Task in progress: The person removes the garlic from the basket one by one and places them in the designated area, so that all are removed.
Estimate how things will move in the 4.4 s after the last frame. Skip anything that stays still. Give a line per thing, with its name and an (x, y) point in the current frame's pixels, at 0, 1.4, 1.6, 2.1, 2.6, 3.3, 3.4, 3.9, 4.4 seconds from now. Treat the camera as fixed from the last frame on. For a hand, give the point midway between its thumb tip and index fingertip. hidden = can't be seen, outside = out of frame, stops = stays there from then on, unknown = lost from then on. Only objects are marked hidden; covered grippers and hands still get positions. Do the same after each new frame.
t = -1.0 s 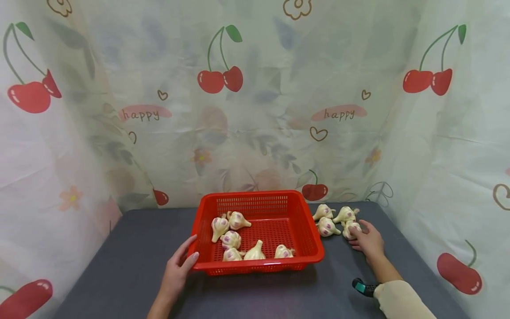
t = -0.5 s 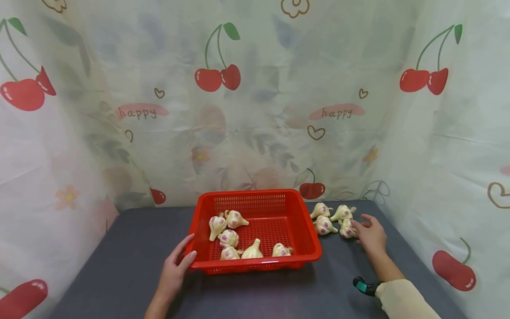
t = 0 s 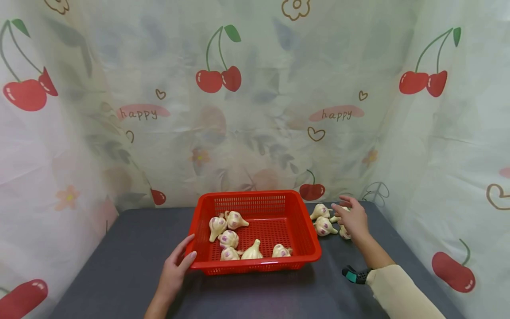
white garlic bulb: (253, 253) (253, 253) (253, 253) (253, 253) (251, 254) (260, 255) (261, 255) (259, 251) (264, 237)
right hand: (333, 197) (253, 225) (250, 230) (248, 237) (247, 248) (253, 253) (253, 252) (255, 249) (259, 234)

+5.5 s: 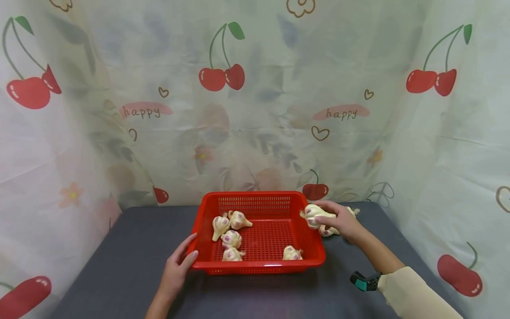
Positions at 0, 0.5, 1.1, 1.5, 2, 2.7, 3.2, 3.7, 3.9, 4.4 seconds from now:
white garlic bulb: (316, 215) (342, 217) (367, 217) (375, 220) (374, 230) (372, 226) (370, 221) (366, 217) stops
right hand: (311, 209) (337, 211) (364, 211) (372, 215) (373, 225) (372, 223) (371, 219) (368, 220) (368, 219) (364, 209)

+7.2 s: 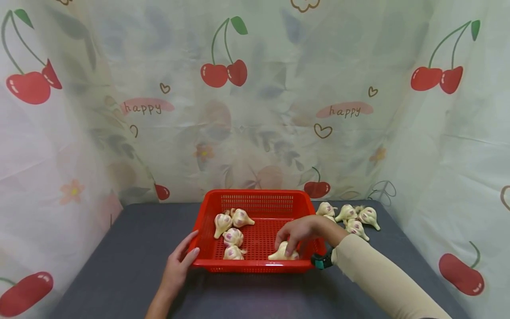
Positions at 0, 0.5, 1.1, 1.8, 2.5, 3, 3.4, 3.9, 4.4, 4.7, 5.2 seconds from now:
white garlic bulb: (285, 252) (286, 245) (295, 228) (325, 206) (350, 198) (366, 209) (377, 219) (382, 232) (382, 234) stops
right hand: (281, 250) (283, 240) (293, 223) (323, 201) (347, 193) (361, 201) (370, 213) (374, 225) (373, 227) (373, 226) (372, 220)

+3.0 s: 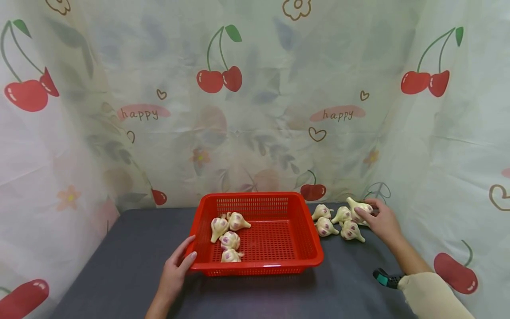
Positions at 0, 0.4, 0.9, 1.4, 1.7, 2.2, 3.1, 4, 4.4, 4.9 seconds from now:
white garlic bulb: (360, 210) (371, 220) (377, 232) (376, 235) stops
right hand: (356, 202) (365, 214) (370, 226) (369, 228) (368, 228) (368, 221) (341, 195) (297, 184) (279, 187) (258, 198)

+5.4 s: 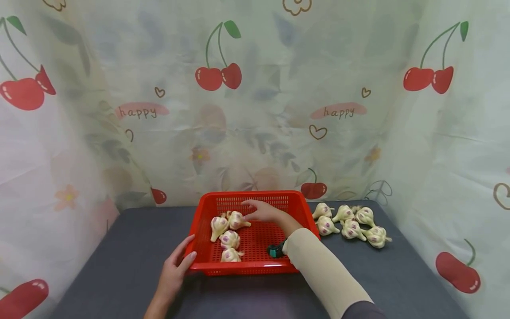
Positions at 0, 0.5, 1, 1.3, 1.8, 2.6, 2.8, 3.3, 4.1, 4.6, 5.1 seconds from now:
white garlic bulb: (237, 221) (236, 221) (238, 222) (241, 224) (243, 226) (253, 229) (257, 225) (270, 213) (296, 201) (313, 204) (326, 218)
right hand: (242, 210) (234, 220) (237, 225) (241, 227) (241, 225) (248, 227) (252, 223) (265, 210) (291, 196) (310, 198) (323, 211)

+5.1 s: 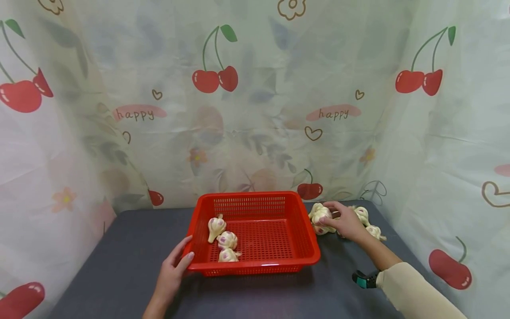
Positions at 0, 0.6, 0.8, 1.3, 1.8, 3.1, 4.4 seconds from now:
white garlic bulb: (322, 217) (326, 234) (326, 238) (326, 241) (327, 243) (327, 243) hidden
right hand: (319, 210) (322, 228) (321, 231) (322, 234) (326, 223) (299, 197) (242, 230)

